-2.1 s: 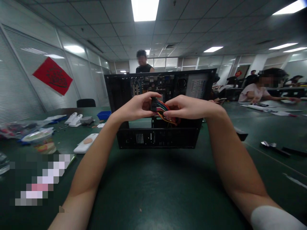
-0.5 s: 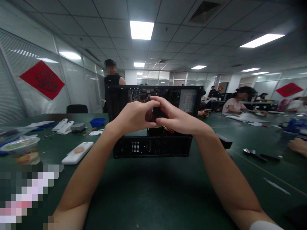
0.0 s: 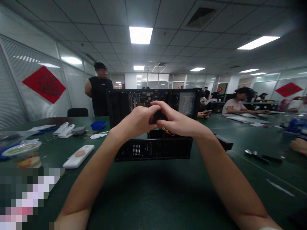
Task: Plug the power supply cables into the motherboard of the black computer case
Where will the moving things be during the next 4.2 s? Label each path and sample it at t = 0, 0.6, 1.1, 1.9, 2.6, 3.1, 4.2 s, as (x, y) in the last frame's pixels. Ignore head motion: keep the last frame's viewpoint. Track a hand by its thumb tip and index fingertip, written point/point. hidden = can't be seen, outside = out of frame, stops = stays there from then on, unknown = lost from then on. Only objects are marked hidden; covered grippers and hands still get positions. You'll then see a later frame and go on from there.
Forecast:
multicolored power cable bundle with black connector: (162, 122) (165, 124) (166, 119) (154, 126) (155, 131) stops
left hand: (157, 124)/(160, 115) (162, 128)/(167, 115) (160, 113)/(162, 105) (152, 123)/(153, 122) (151, 128)/(153, 126) (150, 127)/(150, 127) (151, 127)/(151, 127)
right hand: (157, 124)/(147, 104) (162, 126)/(149, 106) (160, 112)/(155, 96) (161, 123)/(158, 123) (161, 129)/(160, 130) (160, 129)/(159, 130) (157, 128)/(157, 127)

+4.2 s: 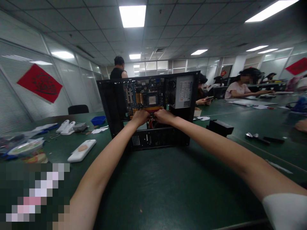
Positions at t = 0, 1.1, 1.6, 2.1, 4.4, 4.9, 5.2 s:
black computer case: (150, 112) (150, 112) (150, 112) (150, 112) (130, 126) (134, 126) (138, 126)

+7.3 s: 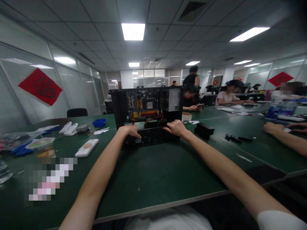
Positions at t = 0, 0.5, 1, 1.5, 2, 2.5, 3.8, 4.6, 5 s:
multicolored power cable bundle with black connector: (134, 123) (134, 125) (135, 127) (151, 122) (153, 118) (153, 115) (156, 113) stops
left hand: (141, 138)/(136, 134) (139, 133)/(135, 134) (132, 130)/(133, 128) (151, 123)/(146, 120) (147, 133)/(153, 121) (152, 122)/(151, 122) (150, 112)/(156, 101) stops
right hand: (164, 128)/(169, 127) (164, 132)/(171, 132) (164, 132)/(170, 132) (155, 121)/(153, 116) (149, 114)/(156, 118) (150, 113)/(154, 117) (148, 104)/(152, 109) (149, 110)/(148, 109) (150, 112)/(149, 110)

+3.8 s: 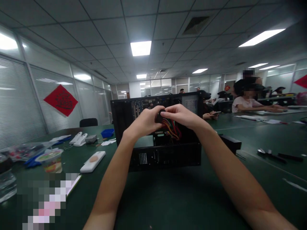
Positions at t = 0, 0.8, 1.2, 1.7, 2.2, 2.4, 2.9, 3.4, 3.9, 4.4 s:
multicolored power cable bundle with black connector: (167, 124) (167, 126) (167, 126) (166, 127) (167, 127) (166, 127) (168, 128) (169, 121) (163, 118) (158, 138)
left hand: (161, 124)/(167, 111) (162, 124)/(168, 110) (163, 124)/(168, 110) (162, 123)/(166, 110) (163, 127)/(166, 115) (161, 126)/(165, 115) (161, 124)/(163, 114) (162, 116)/(167, 108) (157, 112)/(160, 111) (156, 133)/(159, 133)
right hand: (159, 115)/(163, 120) (159, 121)/(159, 120) (161, 123)/(160, 121) (159, 124)/(158, 121) (159, 123)/(158, 122) (159, 123)/(160, 123) (159, 125)/(157, 121) (163, 114)/(159, 104) (165, 111)/(157, 108) (166, 131)/(162, 131)

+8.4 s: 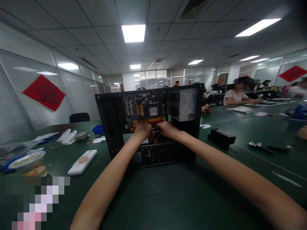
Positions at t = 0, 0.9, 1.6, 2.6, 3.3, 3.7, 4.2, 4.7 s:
left hand: (150, 129)/(149, 130) (151, 129)/(149, 130) (152, 129)/(150, 131) (151, 130)/(152, 131) (151, 130)/(151, 130) (152, 128)/(153, 129) (150, 136)/(145, 145) (137, 121)/(140, 131)
right hand: (159, 129)/(157, 130) (161, 129)/(159, 131) (162, 129)/(160, 131) (162, 129)/(159, 130) (162, 129)/(160, 130) (161, 129)/(162, 131) (196, 142)/(192, 139) (182, 138)/(183, 134)

